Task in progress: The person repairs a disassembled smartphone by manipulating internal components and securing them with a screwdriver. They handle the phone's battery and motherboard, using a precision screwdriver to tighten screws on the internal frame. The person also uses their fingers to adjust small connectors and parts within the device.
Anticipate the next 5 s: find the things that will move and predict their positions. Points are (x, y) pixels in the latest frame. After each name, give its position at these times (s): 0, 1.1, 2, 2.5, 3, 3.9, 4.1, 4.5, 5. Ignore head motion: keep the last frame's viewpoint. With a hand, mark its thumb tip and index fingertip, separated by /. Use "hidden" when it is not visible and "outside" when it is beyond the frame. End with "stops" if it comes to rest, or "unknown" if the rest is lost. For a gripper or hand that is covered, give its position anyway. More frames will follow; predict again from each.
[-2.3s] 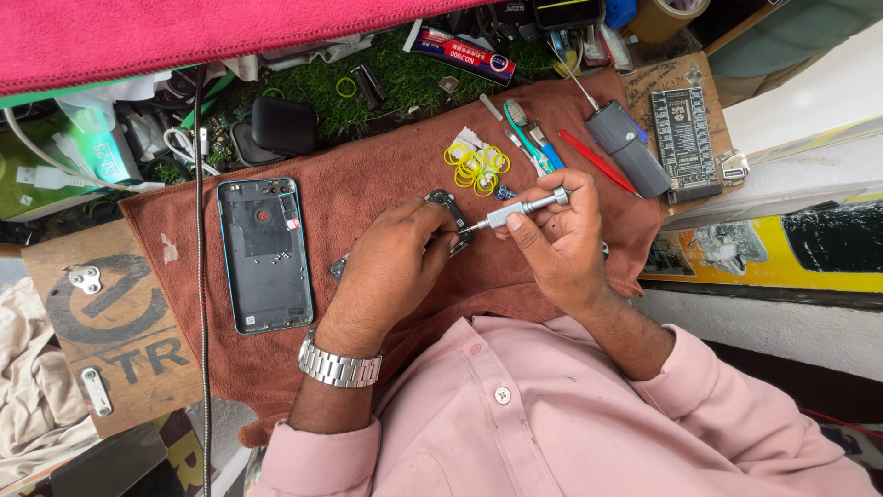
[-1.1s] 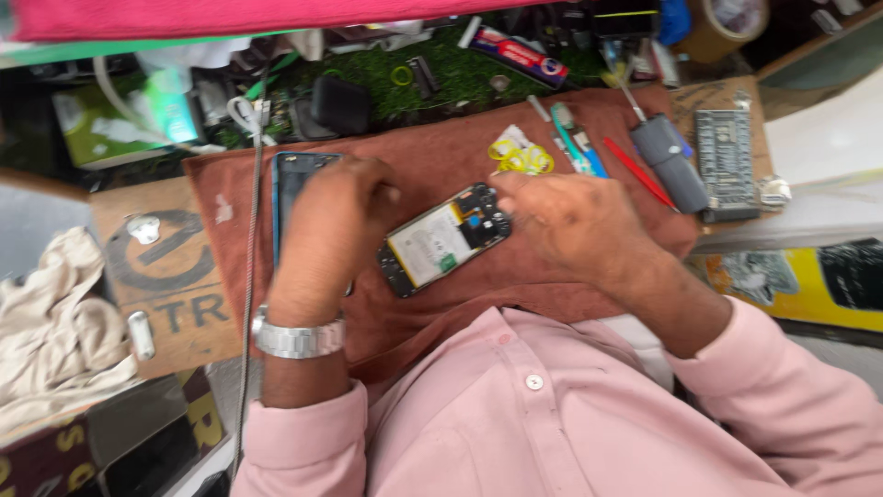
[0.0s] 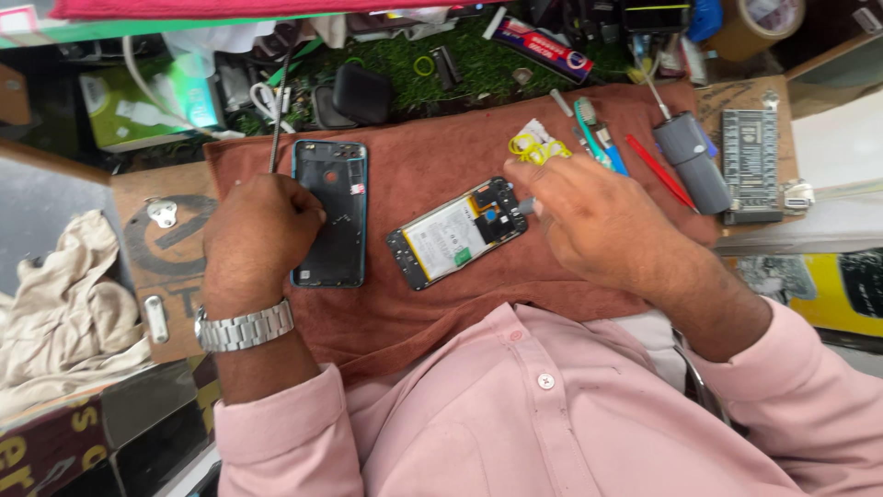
silver precision screwdriver: (530, 206) hidden (561, 213) (569, 213) (538, 239) (511, 244) (512, 242) (503, 241) (504, 241)
left hand: (317, 214)/(310, 209) (451, 193)/(437, 191) (507, 231)/(500, 221) (509, 228)/(502, 220) (490, 260)/(497, 245) (465, 226)/(469, 209) (354, 182)/(350, 173) (328, 231)/(320, 226) (317, 219)/(316, 217)
right hand: (535, 206)/(516, 169) (531, 200)/(532, 178) (564, 219)/(562, 184) (572, 218)/(572, 187) (541, 247)/(532, 224) (525, 259)/(503, 222) (523, 254)/(509, 210) (517, 255)/(495, 221) (508, 258)/(492, 213)

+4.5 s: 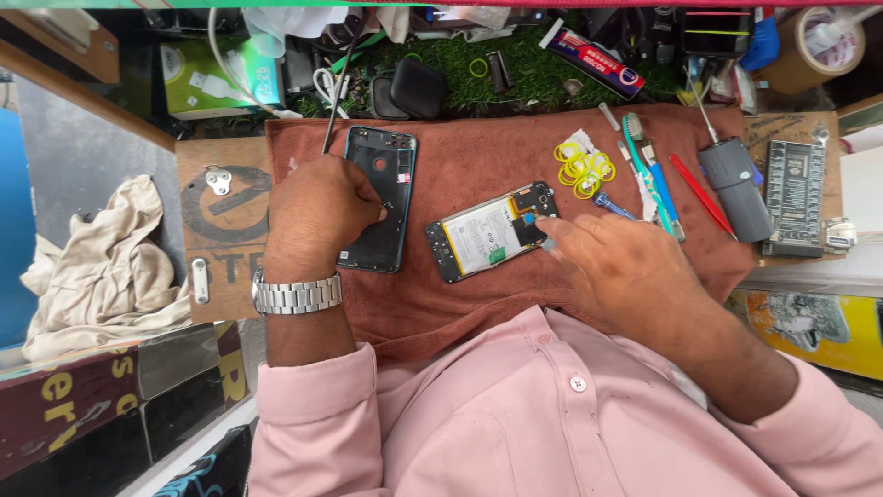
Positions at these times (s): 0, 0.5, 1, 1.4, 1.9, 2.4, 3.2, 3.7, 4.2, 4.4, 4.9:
silver precision screwdriver: (550, 244) (558, 243) (560, 242) (571, 229) (586, 213) (582, 205) (551, 186) (545, 187) (539, 187) (534, 188) (528, 188)
left hand: (377, 215)/(370, 209) (367, 202)/(365, 201) (410, 162)/(394, 157) (524, 208)/(523, 199) (527, 219)/(529, 208) (527, 218)/(529, 204) (514, 215)/(528, 186) (513, 212)/(525, 181) (338, 160)/(369, 123) (347, 190)/(350, 164) (373, 209)/(371, 204)
right hand: (563, 260)/(546, 224) (559, 260)/(550, 214) (566, 254)/(550, 219) (556, 242)/(559, 218) (588, 205)/(597, 182) (584, 200)/(590, 178) (553, 193)/(545, 167) (560, 198)/(529, 182) (543, 172)/(537, 145) (535, 175)/(535, 163) (539, 190)/(522, 158)

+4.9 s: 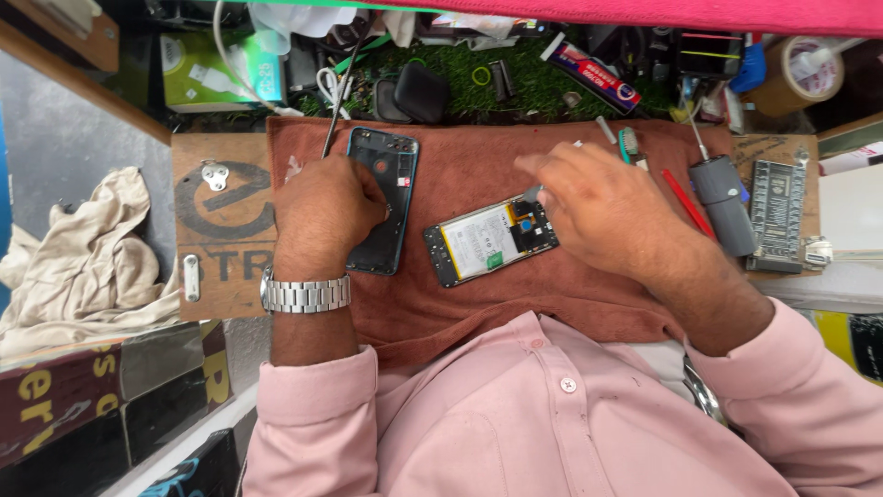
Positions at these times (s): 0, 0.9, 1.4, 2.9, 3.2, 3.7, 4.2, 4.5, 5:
silver precision screwdriver: (533, 193) (570, 198) (588, 200) (580, 182) (575, 182) hidden hidden hidden (591, 194)
left hand: (375, 209)/(374, 204) (480, 172)/(462, 173) (529, 215)/(528, 202) (368, 180)/(362, 175) (386, 206)/(376, 198) (388, 205)/(383, 202) (387, 213)/(378, 212) (390, 192)/(378, 195) (511, 212)/(502, 206)
right hand: (544, 196)/(528, 164) (540, 174)/(541, 159) (589, 191)/(590, 174) (595, 182)/(579, 143) (588, 180)/(571, 140) (572, 174)/(574, 138) (566, 186)/(562, 148) (569, 182)/(568, 154) (592, 190)/(600, 170)

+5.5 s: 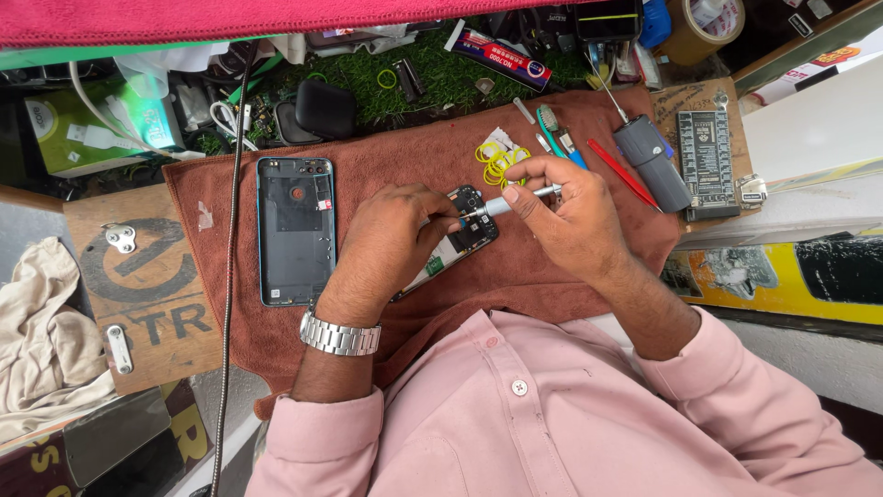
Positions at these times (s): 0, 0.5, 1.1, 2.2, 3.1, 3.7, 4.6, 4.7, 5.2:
silver precision screwdriver: (508, 202) (492, 200) (473, 218) (470, 225) hidden hidden (454, 219) stops
left hand: (456, 226)/(449, 220) (452, 234)/(450, 221) (439, 238)/(458, 224) (444, 237)/(453, 220) (448, 222)/(454, 214) (447, 220)/(453, 210) (286, 211)/(283, 200) (288, 229)/(283, 221) (314, 239)/(309, 233)
right hand: (509, 194)/(511, 177) (497, 211)/(485, 178) (478, 226)/(462, 206) (484, 233)/(462, 217) (462, 231)/(452, 193) (471, 225)/(442, 176) (460, 221)/(448, 198) (460, 218)/(457, 186) (464, 224)/(438, 173)

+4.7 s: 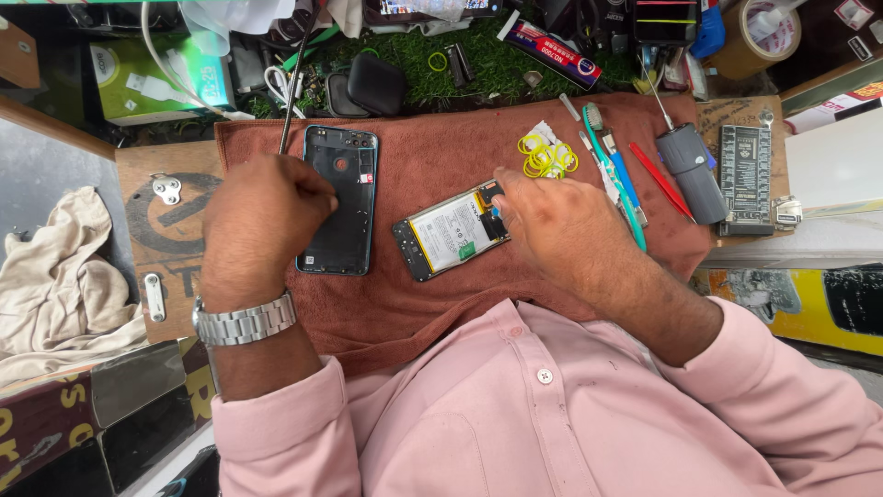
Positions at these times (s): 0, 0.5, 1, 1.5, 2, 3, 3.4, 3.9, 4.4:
silver precision screwdriver: (497, 208) (502, 210) (496, 211) (551, 209) (547, 212) (549, 211) (566, 212) (571, 210) (557, 211)
left hand: (329, 202)/(325, 193) (350, 215)/(346, 209) (402, 194)/(393, 188) (490, 223)/(502, 193) (493, 227)/(506, 199) (501, 225)/(511, 197) (505, 217)/(508, 157) (402, 37)/outside (366, 25)/outside
right hand: (503, 210)/(503, 178) (509, 215)/(491, 161) (502, 219)/(488, 188) (551, 199)/(552, 180) (547, 225)/(541, 187) (551, 224)/(551, 196) (568, 224)/(562, 196) (574, 222)/(565, 196) (547, 222)/(550, 184)

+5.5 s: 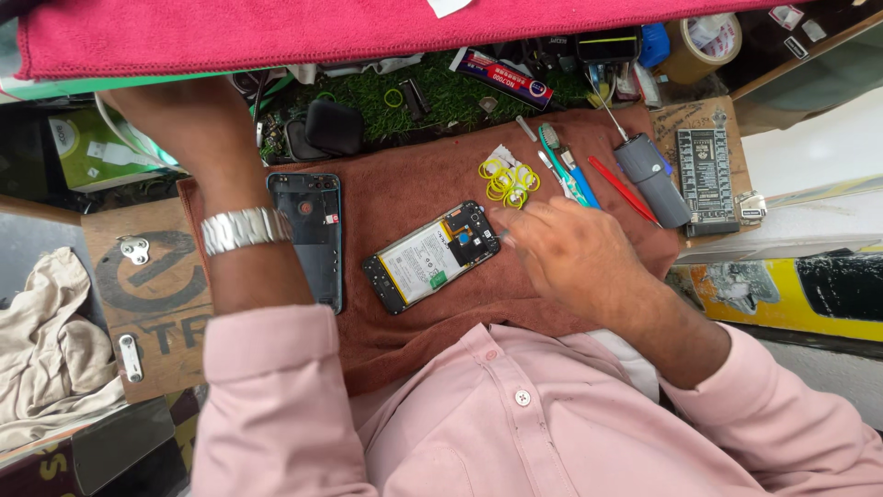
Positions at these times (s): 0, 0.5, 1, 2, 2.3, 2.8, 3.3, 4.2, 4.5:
silver precision screwdriver: (509, 239) (512, 240) (514, 241) (535, 232) (541, 230) (555, 226) (545, 224) (517, 246) (514, 244)
pink towel: (304, 32) (350, 24) (335, 40) (316, 46) stops
left hand: (199, 31)/(116, 25) (311, 82)/(326, 29) (272, 112)/(301, 83) (319, 221)/(318, 221) (345, 199)/(331, 198) (492, 240)/(486, 230) (479, 235)/(481, 228) (482, 257)/(495, 241) (339, 208)/(336, 204)
right hand: (511, 247)/(494, 217) (515, 235)/(510, 198) (511, 241)/(496, 213) (501, 232)/(509, 212) (536, 225)/(545, 202) (562, 221)/(564, 200) (548, 238)/(547, 210) (535, 254)/(507, 238) (532, 250)/(502, 212)

